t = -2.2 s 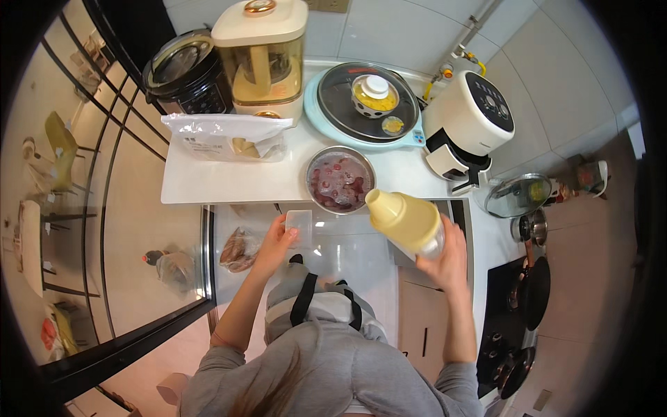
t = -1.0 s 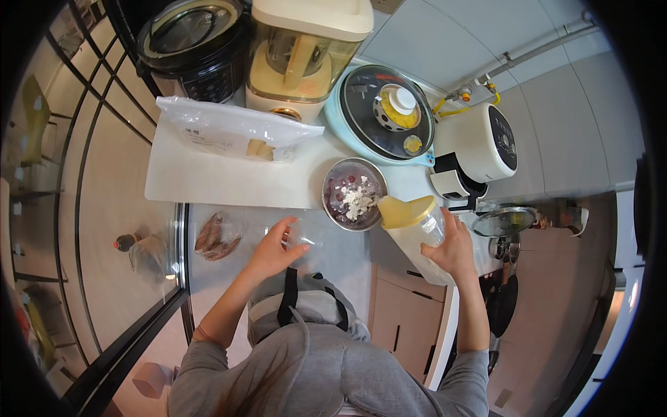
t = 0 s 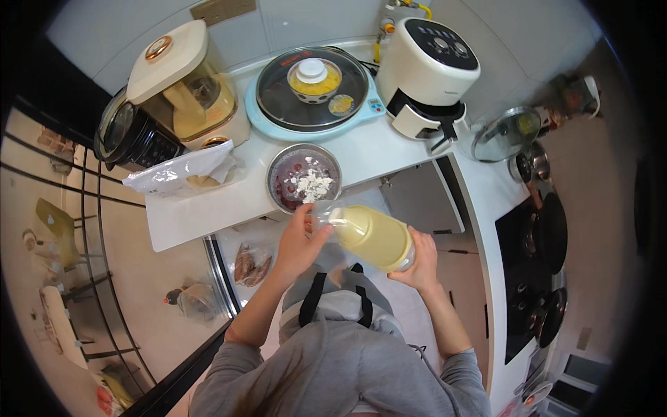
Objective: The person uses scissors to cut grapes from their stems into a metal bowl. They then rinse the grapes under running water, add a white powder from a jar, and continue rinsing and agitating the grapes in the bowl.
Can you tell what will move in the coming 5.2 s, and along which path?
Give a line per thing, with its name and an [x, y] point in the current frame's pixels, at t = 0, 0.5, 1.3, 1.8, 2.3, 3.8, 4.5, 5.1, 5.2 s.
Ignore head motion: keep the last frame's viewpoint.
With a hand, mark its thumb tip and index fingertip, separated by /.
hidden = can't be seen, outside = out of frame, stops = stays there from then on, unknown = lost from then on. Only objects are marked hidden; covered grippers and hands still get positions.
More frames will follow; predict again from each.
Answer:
plastic powder jar with yellow spout lid: [375, 239] [406, 256] [399, 179] hidden hidden hidden hidden hidden hidden
clear plastic jar cap: [326, 219] [384, 235] hidden hidden hidden hidden hidden hidden hidden
metal bowl of grapes: [303, 179] [303, 179] [303, 179] [303, 179] [303, 179] [386, 324] outside outside outside
gray cabinet door: [422, 201] [422, 201] [422, 201] [422, 201] [429, 201] [437, 211] [437, 211] hidden hidden
left hand: [332, 231]/[316, 208] [391, 256]/[382, 214] [366, 238]/[359, 227] [364, 237]/[358, 227] [361, 234]/[356, 228] [346, 326]/[354, 325] outside outside outside
right hand: [391, 267]/[409, 229] [418, 282]/[437, 250] [392, 190]/[412, 183] [381, 172]/[401, 163] [447, 230]/[457, 222] [365, 324]/[379, 305] outside outside outside

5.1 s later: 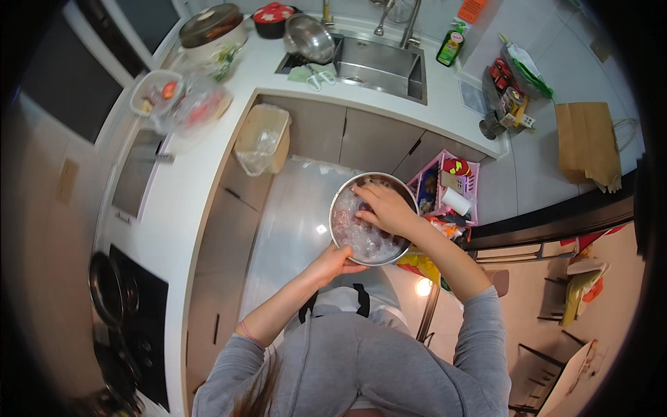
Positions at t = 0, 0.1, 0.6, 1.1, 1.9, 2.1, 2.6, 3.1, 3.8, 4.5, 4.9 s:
metal bowl of grapes: [374, 219] [377, 193] [389, 95] [388, 66] [382, 96] [388, 84] stops
left hand: [353, 248]/[362, 245] [358, 224]/[366, 222] [375, 125]/[380, 130] [371, 85]/[375, 91] [361, 102]/[358, 104] [374, 89]/[376, 79] [379, 102]/[380, 98] [378, 103]/[381, 94] [374, 102]/[383, 96] [378, 98]/[381, 88] [371, 109]/[379, 97]
right hand: [361, 219]/[355, 196] [355, 205]/[351, 178] [387, 129]/[378, 122] [384, 78]/[383, 67] [375, 98]/[380, 96] [379, 100]/[380, 94] [381, 98]/[383, 98] [380, 105]/[382, 99] [383, 105]/[386, 100] [380, 95]/[384, 92] [377, 110]/[380, 101]

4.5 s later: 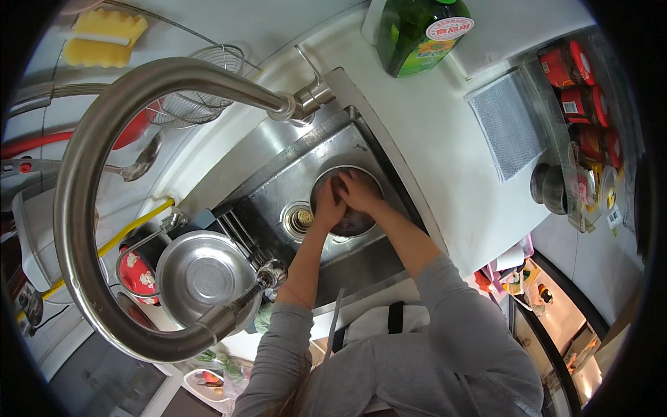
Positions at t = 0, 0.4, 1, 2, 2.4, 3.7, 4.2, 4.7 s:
left hand: [344, 201]/[332, 177] [351, 225]/[343, 195] [322, 221]/[320, 202] [323, 220]/[317, 206] [326, 214]/[322, 203] [337, 195]/[328, 182] [343, 216]/[343, 193] [345, 201]/[340, 181]
right hand: [342, 194]/[339, 175] [358, 214]/[348, 195] [343, 217]/[332, 197] [344, 224]/[332, 206] [351, 221]/[336, 202] [344, 192]/[348, 180] [354, 205]/[352, 192] [345, 195]/[347, 179]

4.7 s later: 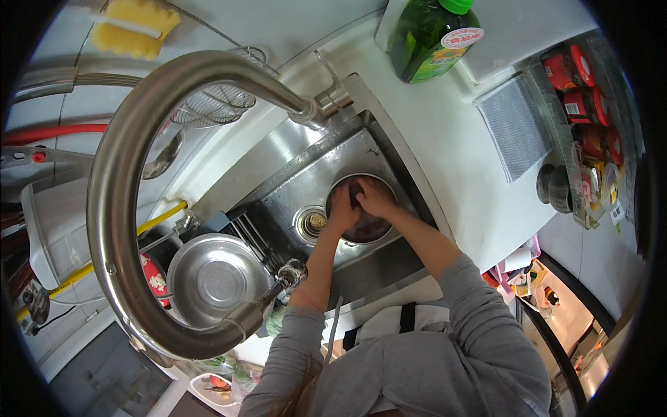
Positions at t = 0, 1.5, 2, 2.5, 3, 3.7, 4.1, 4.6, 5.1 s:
left hand: [357, 206]/[352, 186] [353, 216]/[354, 195] [344, 221]/[338, 201] [350, 219]/[335, 203] [350, 204]/[344, 196] [348, 216]/[346, 192] [358, 221]/[356, 199] [354, 214]/[350, 193] [359, 229]/[355, 202]
right hand: [357, 199]/[359, 183] [367, 213]/[362, 196] [356, 214]/[348, 194] [352, 230]/[341, 215] [357, 218]/[354, 196] [365, 203]/[359, 189] [360, 216]/[357, 197] [365, 207]/[359, 190] [368, 222]/[361, 203]

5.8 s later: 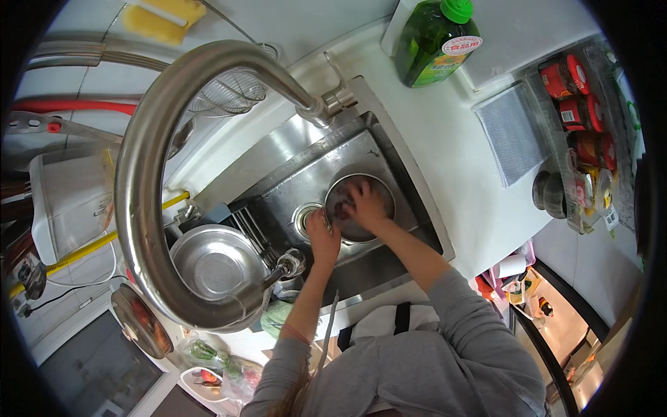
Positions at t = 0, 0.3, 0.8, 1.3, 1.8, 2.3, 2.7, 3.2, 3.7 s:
metal bowl of grapes: [360, 207] [360, 208] [354, 227] [340, 263] [316, 280] [300, 285] [279, 295] [271, 305] [269, 308]
left hand: [338, 224]/[326, 209] [356, 231]/[360, 227] [344, 259]/[349, 250] [339, 296]/[342, 282] [323, 310]/[324, 293] [304, 312]/[293, 293] [288, 319]/[273, 302] [278, 328]/[258, 312] [276, 331]/[247, 317]
right hand: [350, 209]/[350, 186] [362, 231]/[351, 216] [358, 258]/[335, 245] [347, 293]/[319, 288] [318, 295]/[297, 274] [294, 297]/[274, 280] [276, 301]/[256, 286] [264, 303]/[247, 286] [262, 300]/[246, 282]

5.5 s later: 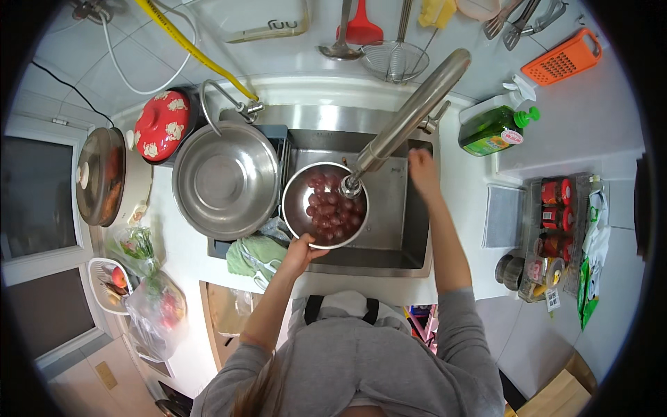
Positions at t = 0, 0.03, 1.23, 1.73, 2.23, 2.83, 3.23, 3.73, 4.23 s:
metal bowl of grapes: [324, 205] [323, 202] [356, 208] [367, 203] [367, 203] [367, 203] [367, 203] [367, 203] [354, 209]
left hand: [315, 237]/[322, 232] [314, 236]/[321, 231] [332, 222]/[335, 215] [342, 207]/[340, 194] [340, 222]/[339, 209] [334, 221]/[336, 197] [336, 217]/[338, 204] [336, 219]/[341, 196] [318, 224]/[318, 219]
right hand: [411, 147]/[411, 157] [401, 160]/[401, 168] [367, 210]/[369, 209] [357, 200]/[366, 197] [344, 225]/[345, 216] [352, 212]/[359, 200] [337, 230]/[340, 214] [346, 213]/[351, 197] [335, 227]/[337, 208]

